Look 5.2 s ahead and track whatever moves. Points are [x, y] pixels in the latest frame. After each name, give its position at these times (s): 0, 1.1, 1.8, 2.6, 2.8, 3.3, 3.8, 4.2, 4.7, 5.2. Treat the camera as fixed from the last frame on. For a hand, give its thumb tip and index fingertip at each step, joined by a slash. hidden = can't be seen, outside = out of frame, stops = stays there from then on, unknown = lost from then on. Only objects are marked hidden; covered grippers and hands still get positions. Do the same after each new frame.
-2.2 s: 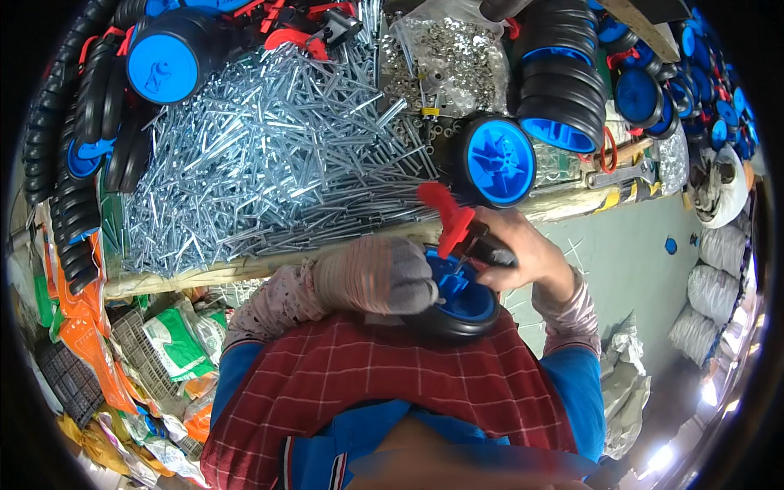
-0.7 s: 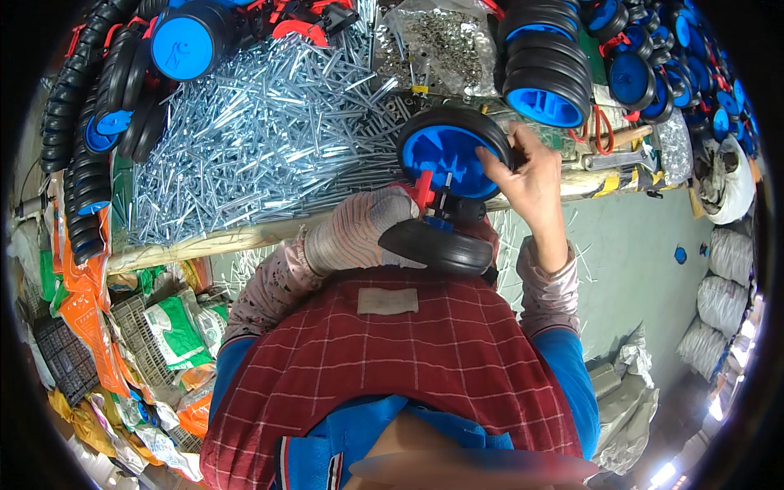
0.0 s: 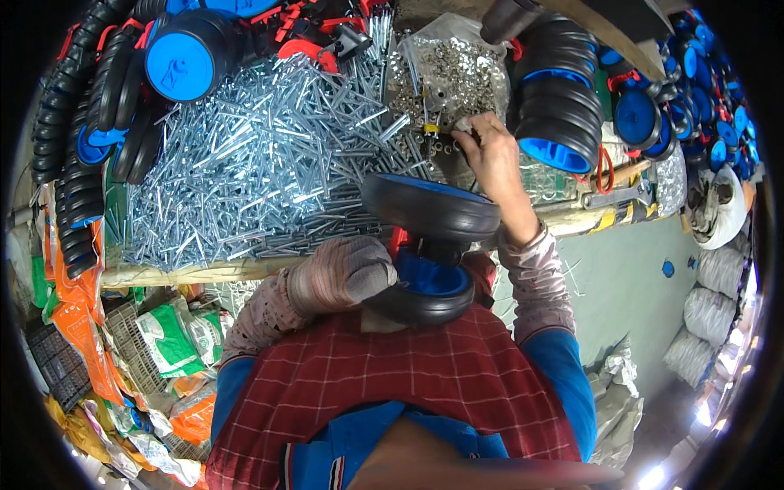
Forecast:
black wheel with blue hub: [419, 288] [463, 76] [476, 212] hidden hidden hidden hidden hidden hidden hidden
black wheel with blue hub: [431, 206] [454, 127] [473, 151] hidden hidden hidden hidden hidden hidden hidden
black caster bracket with red lever: [419, 245] [401, 123] hidden hidden hidden hidden hidden hidden hidden hidden
black wheel with blue hub: [183, 62] [183, 62] [183, 62] [186, 55] [178, 107] [343, 179] [354, 193] [377, 228] [397, 263] [411, 277]
black caster bracket with red lever: hidden hidden hidden hidden hidden [323, 53] [323, 53] [346, 73] [401, 162] [409, 222]
steel axle pin: hidden [467, 70] [479, 214] hidden hidden hidden hidden hidden hidden hidden
steel axle pin: hidden hidden hidden hidden hidden [400, 145] [341, 199] [349, 191] [403, 205] [422, 201]
left hand: [380, 283]/[392, 276] [440, 84]/[441, 46] [373, 140]/[375, 97] [172, 61]/[155, 23] [164, 107]/[140, 77] [304, 209]/[299, 171] [295, 203]/[301, 163] [360, 254]/[335, 209] [362, 247]/[370, 244] [373, 265]/[375, 255]
right hand: [458, 133]/[467, 122] [474, 96]/[461, 94] [548, 148]/[538, 133] [358, 93]/[358, 86] [345, 91]/[345, 83] [392, 153]/[393, 137] [387, 64]/[363, 36] [380, 89]/[385, 57] [428, 187]/[433, 160] [555, 167]/[575, 141]

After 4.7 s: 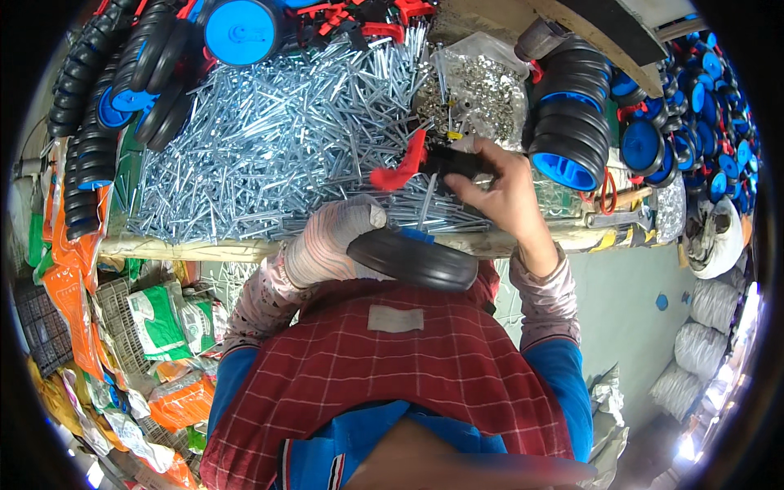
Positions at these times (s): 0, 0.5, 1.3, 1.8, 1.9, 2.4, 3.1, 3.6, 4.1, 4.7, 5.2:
black wheel with blue hub: [413, 257] [424, 273] [445, 296] [431, 290] [432, 288] [436, 269] [490, 97] [543, 209] hidden hidden hidden
black wheel with blue hub: [566, 165] [567, 161] [482, 213] [451, 211] [452, 206] [456, 184] [478, 143] hidden hidden hidden hidden
black caster bracket with red lever: [431, 159] [431, 217] [460, 250] [442, 247] [441, 241] [440, 214] [450, 148] hidden hidden hidden hidden
black wheel with blue hub: [241, 32] [241, 32] [241, 32] [241, 32] [241, 32] [241, 32] [241, 32] [241, 32] [266, 40] [316, 118] [327, 140]
steel axle pin: [428, 200] [443, 199] hidden hidden hidden hidden [494, 90] hidden hidden hidden hidden
steel axle pin: hidden hidden hidden hidden hidden hidden hidden hidden hidden [351, 112] [365, 133]
left hand: [386, 234]/[391, 235] [391, 256]/[396, 244] [421, 296]/[432, 274] [396, 297]/[415, 272] [397, 285]/[415, 267] [407, 265]/[422, 241] [465, 88]/[471, 63] [386, 109]/[395, 62] [271, 48]/[264, 12] [296, 145]/[284, 109] [320, 157]/[299, 116]
right hand: [451, 187]/[458, 162] [565, 182]/[585, 159] [494, 236]/[508, 194] [474, 156]/[479, 148] [478, 138]/[480, 135] [488, 113]/[484, 111] [497, 113]/[487, 107] [582, 176]/[570, 153] [404, 104]/[406, 96] [372, 120]/[371, 108] [358, 29]/[367, 12]

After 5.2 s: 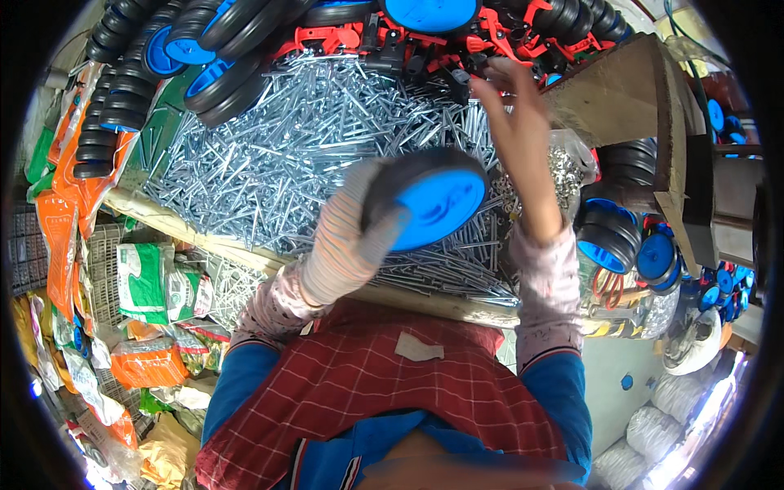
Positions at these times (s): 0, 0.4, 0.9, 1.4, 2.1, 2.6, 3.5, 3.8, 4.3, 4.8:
black wheel with blue hub: [426, 201] [449, 270] [440, 320] [473, 327] [475, 337] [487, 353] [475, 338] [474, 334] [473, 326] [562, 195]
black wheel with blue hub: [605, 250] [605, 250] [605, 250] [605, 250] [605, 250] [573, 271] [516, 279] [516, 272] [511, 261] [535, 234]
black caster bracket with red lever: hidden [499, 135] [515, 243] [521, 230] [501, 294] [508, 318] [490, 301] [491, 295] [487, 284] [501, 215]
black caster bracket with red lever: hidden [436, 102] [389, 227] stops
steel axle pin: [454, 200] [457, 220] [471, 263] [505, 274] [518, 279] hidden hidden hidden hidden [563, 191]
left hand: [415, 217]/[399, 161] [424, 266]/[418, 228] [415, 315]/[410, 288] [449, 318]/[456, 297] [457, 329]/[468, 315] [460, 349]/[485, 335] [449, 335]/[472, 321] [449, 320]/[474, 317] [444, 316]/[468, 305] [585, 204]/[565, 170]
right hand: [477, 88]/[489, 71] [500, 148]/[517, 139] [526, 229]/[535, 213] [533, 236]/[545, 220] [521, 329]/[534, 298] [586, 266]/[601, 260] [547, 267]/[558, 250] [551, 217]/[561, 210] [545, 194]/[543, 198] [551, 219]/[543, 205]

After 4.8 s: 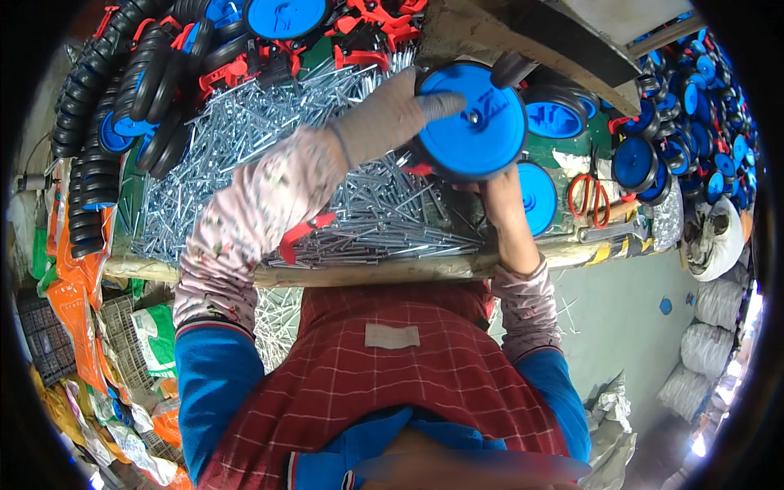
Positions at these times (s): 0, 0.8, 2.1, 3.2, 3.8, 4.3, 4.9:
black wheel with blue hub: [470, 121] [495, 179] hidden hidden hidden hidden hidden
black wheel with blue hub: [461, 171] [505, 234] hidden hidden hidden hidden hidden
black caster bracket with red lever: [419, 167] [436, 206] hidden hidden hidden hidden hidden
black caster bracket with red lever: [306, 227] [306, 227] [306, 227] [305, 214] [421, 180] [412, 251] [435, 269]
black wheel with blue hub: [285, 15] [285, 15] [303, 37] [228, 198] [397, 286] [416, 285] [434, 309]
black wheel with blue hub: [530, 198] [530, 198] [530, 198] [530, 198] [530, 198] [516, 209] [468, 214]
black wheel with blue hub: hidden hidden [333, 85] [336, 101] stops
steel axle pin: [474, 118] [497, 178] hidden hidden hidden hidden hidden
steel axle pin: hidden hidden hidden hidden [409, 229] [428, 224] [458, 247]
left hand: [473, 113]/[457, 94] [416, 113]/[422, 82] [321, 112]/[306, 79] [236, 215]/[191, 200] [370, 282]/[361, 276] [389, 284]/[393, 269] [408, 305]/[424, 279]
right hand: [485, 153]/[475, 144] [543, 167]/[539, 152] [451, 136]/[451, 122] [337, 229]/[311, 207] [425, 193]/[420, 167] [477, 238]/[500, 196] [522, 230]/[492, 190]

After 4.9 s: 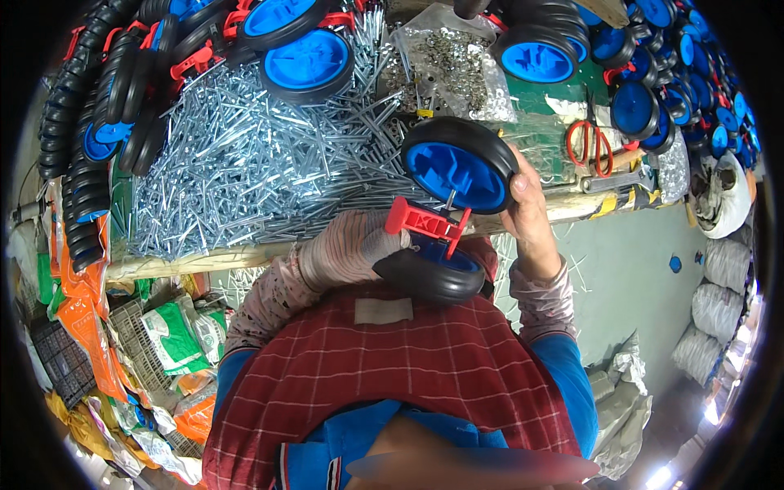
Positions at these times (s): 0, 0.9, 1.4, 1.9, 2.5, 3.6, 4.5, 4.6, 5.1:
black caster bracket with red lever: [426, 225] [402, 212] [399, 209] [397, 204] [398, 200] hidden hidden hidden hidden
black wheel with blue hub: [430, 269] [408, 245] [406, 241] [405, 238] [405, 234] [462, 62] hidden hidden hidden
black wheel with blue hub: [459, 167] [429, 177] [424, 174] [421, 169] [422, 167] [447, 115] hidden hidden hidden
black wheel with blue hub: [281, 16] [281, 16] [281, 16] [281, 16] [281, 16] [281, 16] [219, 83] [249, 131] [297, 118]
steel axle pin: [450, 200] hidden hidden hidden hidden [466, 59] hidden hidden hidden
left hand: [401, 267]/[415, 237] [382, 244]/[396, 218] [380, 238]/[390, 224] [377, 234]/[391, 214] [381, 234]/[391, 208] [415, 53]/[410, 26] [193, 104]/[181, 74] [216, 150]/[220, 115] [298, 157]/[268, 113]
right hand: [516, 175]/[481, 138] [453, 121]/[459, 112] [457, 117]/[464, 111] [457, 84]/[464, 89] [447, 81]/[448, 79] [471, 99]/[465, 93] [382, 109]/[373, 102] [383, 103]/[375, 88] [346, 126]/[334, 102]

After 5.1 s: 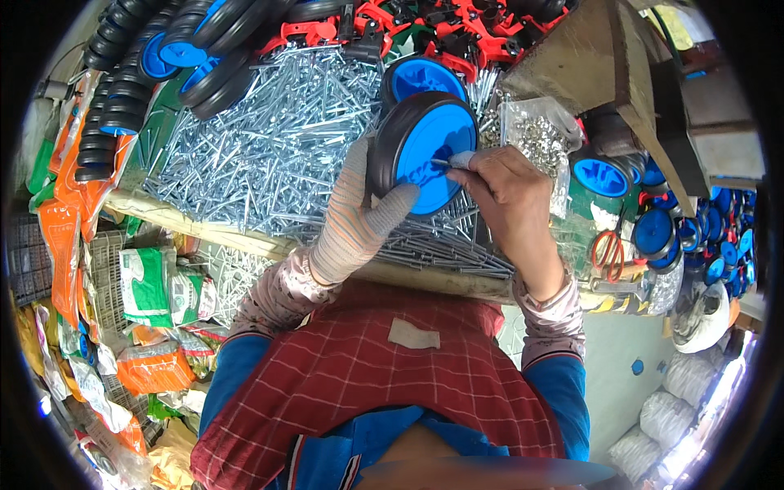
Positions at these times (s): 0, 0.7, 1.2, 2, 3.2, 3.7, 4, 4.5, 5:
black wheel with blue hub: [425, 154] [419, 194] [426, 242] [404, 248] [454, 305] [464, 302] [508, 203] [542, 156] [678, 193]
black wheel with blue hub: [424, 83] [424, 83] [424, 83] [424, 83] [491, 239] [499, 237] [514, 148] [505, 192] hidden
black caster bracket with red lever: hidden [459, 47] [460, 144] [421, 201] [458, 264] [467, 259] [479, 234] [495, 199] [629, 206]
steel axle pin: [443, 162] [443, 172] [442, 179] [419, 173] hidden hidden [504, 208] hidden hidden
left hand: [413, 192]/[396, 133] [419, 227]/[395, 167] [384, 211]/[389, 217] [374, 245]/[370, 228] [418, 300]/[433, 277] [435, 299]/[451, 277] [513, 209]/[501, 160] [544, 134]/[526, 118] [447, 228]/[461, 179]
right hand: [458, 181]/[461, 157] [458, 61]/[462, 55] [492, 159]/[475, 138] [470, 113]/[467, 111] [531, 178]/[541, 176] [535, 167]/[527, 167] [536, 192]/[533, 180] [546, 167]/[535, 157] [658, 207]/[649, 189]

